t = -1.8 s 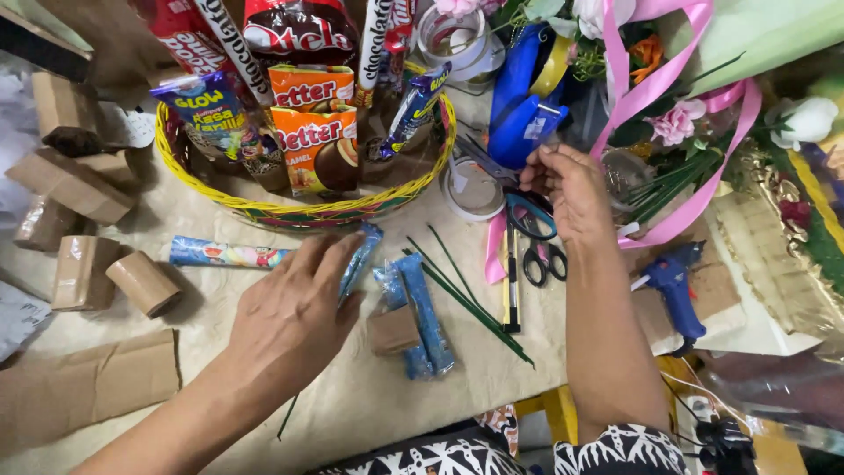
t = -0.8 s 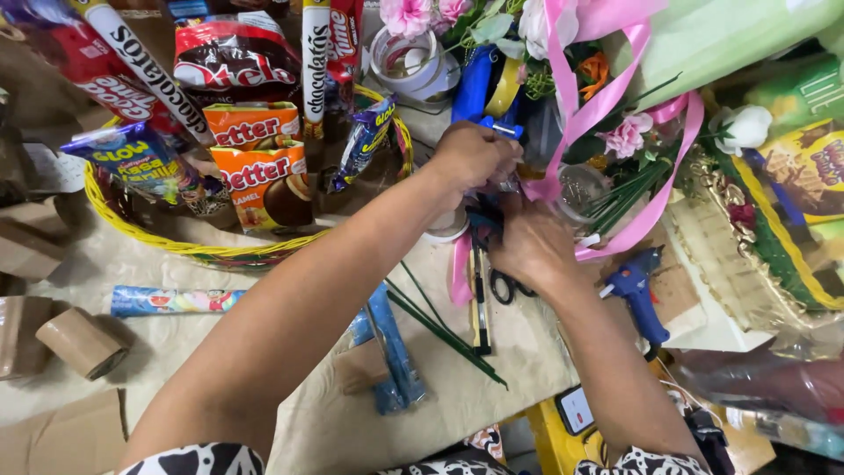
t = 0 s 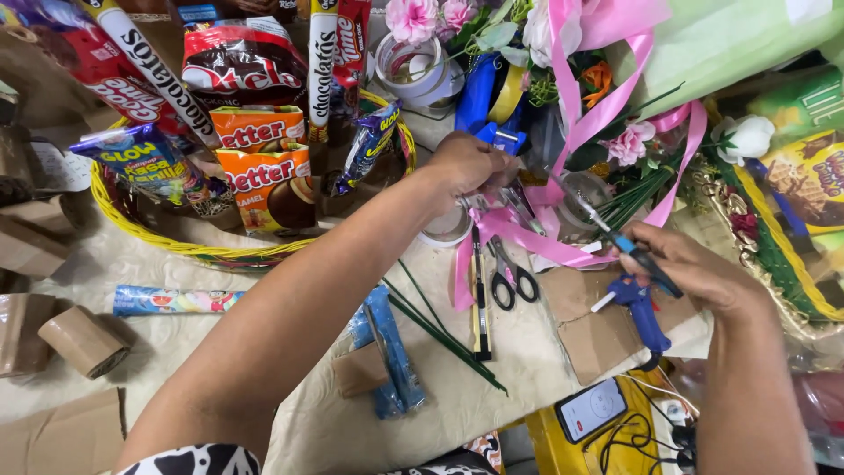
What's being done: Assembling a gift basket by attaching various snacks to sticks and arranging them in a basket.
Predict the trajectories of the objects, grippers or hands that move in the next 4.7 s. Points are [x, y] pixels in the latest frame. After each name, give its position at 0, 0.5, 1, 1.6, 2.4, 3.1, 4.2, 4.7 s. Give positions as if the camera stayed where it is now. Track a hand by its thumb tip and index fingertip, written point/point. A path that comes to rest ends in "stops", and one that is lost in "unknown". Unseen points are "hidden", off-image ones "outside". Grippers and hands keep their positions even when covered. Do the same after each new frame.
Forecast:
blue-handled scissors: [622, 245] [588, 202] [573, 182] [578, 181] [574, 180] [524, 238] [498, 243] [498, 243]
thin green stick: hidden hidden hidden hidden hidden [267, 430] [261, 433] [261, 449]
piece of clear tape: hidden hidden hidden hidden hidden [463, 224] [327, 293] [323, 288]
left hand: [510, 160]/[510, 169] [514, 158]/[519, 165] [522, 154]/[522, 161] [515, 162]/[518, 166] [507, 167]/[511, 170] [466, 244]/[477, 232] [294, 346]/[297, 276] [303, 362]/[292, 278]
right hand: [634, 261]/[609, 263] [604, 215]/[584, 230] [591, 192]/[566, 208] [595, 195]/[572, 207] [592, 192]/[580, 208] [546, 256]/[559, 250] [343, 298]/[346, 300] [333, 295]/[337, 295]

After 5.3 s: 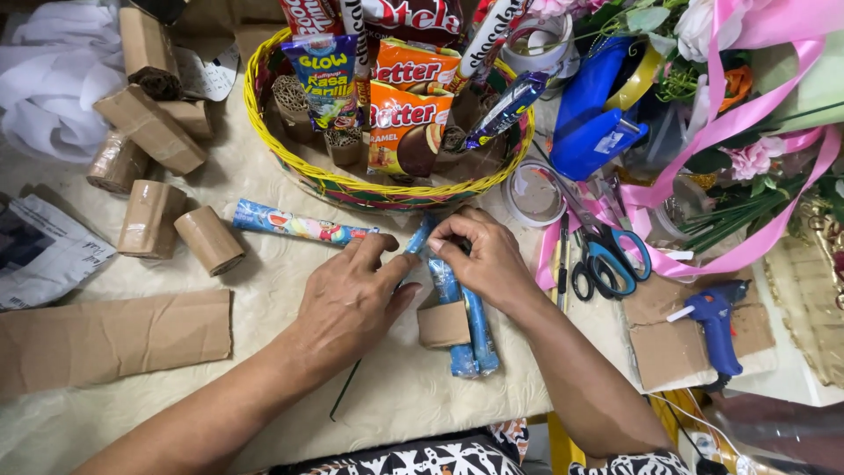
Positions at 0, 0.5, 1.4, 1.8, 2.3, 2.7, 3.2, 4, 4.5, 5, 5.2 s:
left hand: [410, 286]/[411, 264] [401, 269]/[401, 265] [401, 274]/[397, 265] [400, 275]/[402, 255] [386, 272]/[396, 251] stops
right hand: [431, 243]/[433, 242] [433, 243]/[428, 238] [438, 253]/[420, 236] [541, 210]/[527, 190] [618, 124]/[617, 137] [625, 111]/[630, 115] [632, 121]/[628, 129] [614, 141]/[608, 152] [613, 137]/[606, 152] [615, 140]/[611, 156] [616, 142]/[610, 157]

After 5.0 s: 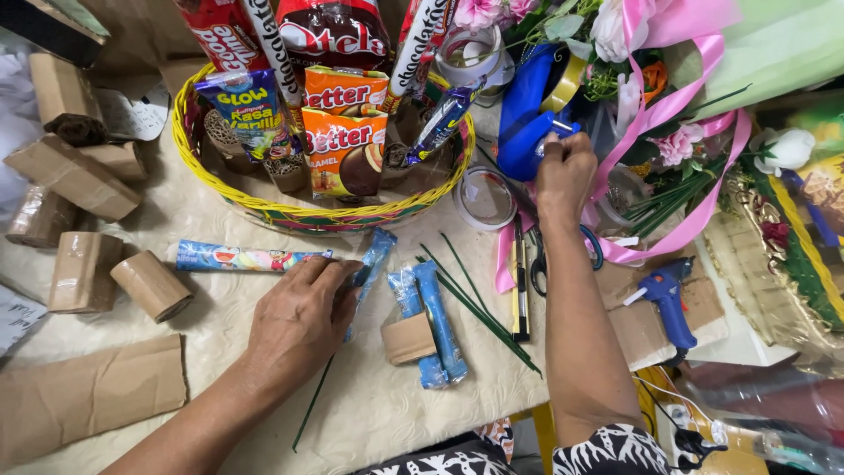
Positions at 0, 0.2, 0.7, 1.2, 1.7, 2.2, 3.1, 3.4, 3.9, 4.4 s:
long blue snack packet: [371, 263] [370, 262] [366, 277] [378, 274] [330, 240] [334, 245] [336, 255] [339, 259] [336, 253] [333, 251]
thin green stick: [315, 396] [314, 396] [320, 388] [284, 411] [349, 367] [339, 379] [330, 398] [320, 404] [324, 400] [327, 398]
piece of clear tape: hidden hidden [542, 158] [453, 255] [358, 286] [355, 300] [334, 319] [337, 318] [332, 315] [329, 311]
left hand: [350, 291]/[356, 265] [349, 291]/[356, 265] [342, 281]/[348, 255] [358, 311]/[358, 268] [334, 257]/[337, 238] [354, 315]/[342, 243] [349, 333]/[342, 248] [348, 333]/[346, 245] [343, 334]/[338, 247] [347, 328]/[337, 240]
right hand: [556, 138]/[554, 152] [557, 139]/[554, 154] [548, 160]/[532, 175] [467, 239]/[450, 248] [373, 283]/[361, 282] [378, 288]/[370, 288] [357, 313]/[352, 309] [351, 311]/[346, 305] [345, 310]/[341, 304] [347, 302]/[341, 299]

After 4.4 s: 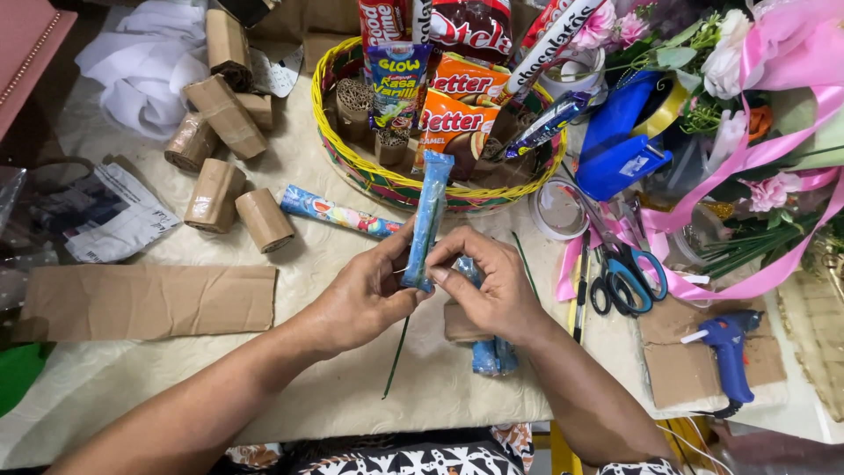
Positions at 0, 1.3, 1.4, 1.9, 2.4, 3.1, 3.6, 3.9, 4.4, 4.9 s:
long blue snack packet: [427, 220] [429, 215] [429, 214] [429, 216] [435, 231] [426, 245] [428, 226] [428, 239] [443, 227] [456, 236]
thin green stick: [397, 351] [398, 348] [397, 347] [384, 341] [387, 350] [377, 354] [375, 351] [375, 353] [394, 351] [408, 334]
left hand: [423, 294]/[427, 213] [432, 284]/[432, 206] [429, 278]/[429, 206] [428, 276]/[429, 211] [430, 289]/[436, 229] [428, 293]/[441, 228] [418, 285]/[432, 242] [428, 293]/[441, 223] [433, 298]/[429, 212] [430, 282]/[431, 220]
right hand: [434, 267]/[429, 264] [435, 257]/[428, 257] [433, 257]/[429, 257] [436, 245]/[436, 246] [463, 219]/[468, 215] [428, 301]/[412, 208] [423, 336]/[393, 230] [446, 300]/[429, 193] [454, 253]/[448, 236] [454, 243]/[443, 241]

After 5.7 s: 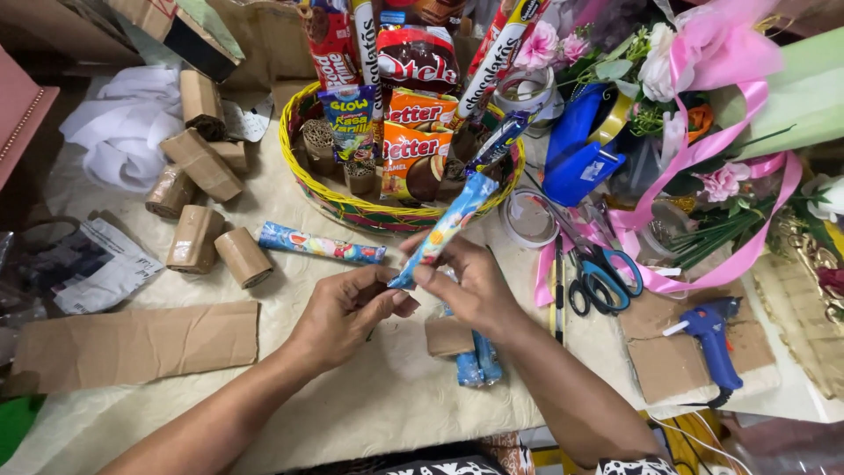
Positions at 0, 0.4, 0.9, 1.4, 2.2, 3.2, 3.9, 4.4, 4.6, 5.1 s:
long blue snack packet: [444, 231] [460, 226] [714, 160] [573, 169] [419, 224] [421, 193] [347, 273] stops
long blue snack packet: [320, 245] [320, 245] [320, 245] [320, 245] [330, 247] [333, 245] [332, 256] [330, 250] [339, 245] [318, 228]
thin green stick: [376, 317] [391, 291] [428, 280] [468, 269] [413, 326] [420, 297] [397, 347] stops
thin green stick: [494, 272] [494, 272] [494, 272] [494, 272] [494, 272] [494, 272] [494, 272] [494, 272] [501, 278] [462, 288]
left hand: [404, 295]/[411, 287] [401, 300]/[412, 293] [405, 301]/[414, 279] [401, 297]/[411, 280] [324, 261]/[327, 247] [323, 253]/[329, 255] [341, 268]/[339, 246] [339, 256]/[342, 238] [351, 252]/[359, 236] [323, 233]/[286, 172]
right hand: [416, 272]/[403, 244] [424, 267]/[409, 245] [621, 181]/[611, 162] [513, 226]/[502, 208] [404, 273]/[406, 261] [424, 230]/[441, 169] [450, 238]/[456, 180] [519, 308]/[519, 292] [510, 316]/[519, 304] [541, 268]/[548, 269]

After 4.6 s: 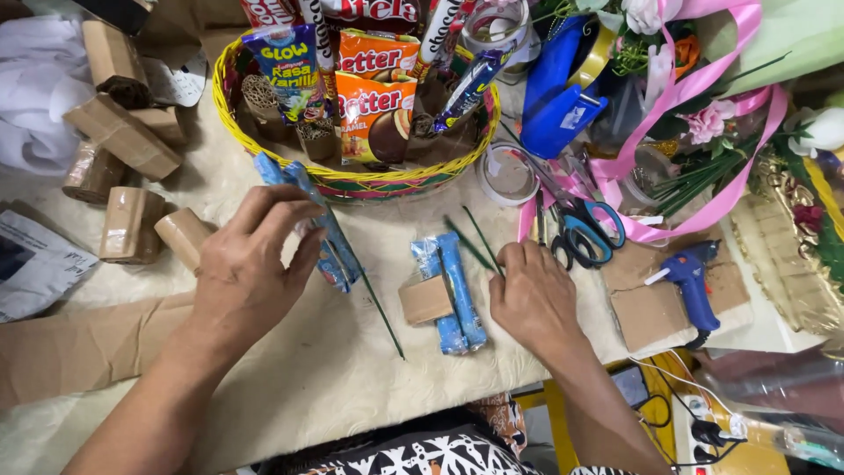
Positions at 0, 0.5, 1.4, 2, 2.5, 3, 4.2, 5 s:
long blue snack packet: [303, 222] [271, 207] [246, 221] [245, 208] [233, 204] [275, 225] [351, 225] [357, 209]
thin green stick: [484, 243] [445, 257] [357, 288] [357, 287] [354, 288] [362, 270] [394, 298] [401, 254]
left hand: [318, 228]/[324, 210] [280, 211]/[222, 143] [236, 210]/[215, 158] [251, 203]/[168, 124] [242, 202]/[150, 113] [278, 227]/[272, 164] [368, 268]/[372, 228] [380, 282]/[385, 249]
right hand: [496, 279]/[503, 266] [526, 229]/[533, 229] [359, 285]/[366, 282] [356, 286]/[367, 282] [353, 286]/[367, 289] [369, 269]/[380, 277] [392, 280]/[391, 292] [408, 252]/[407, 264]

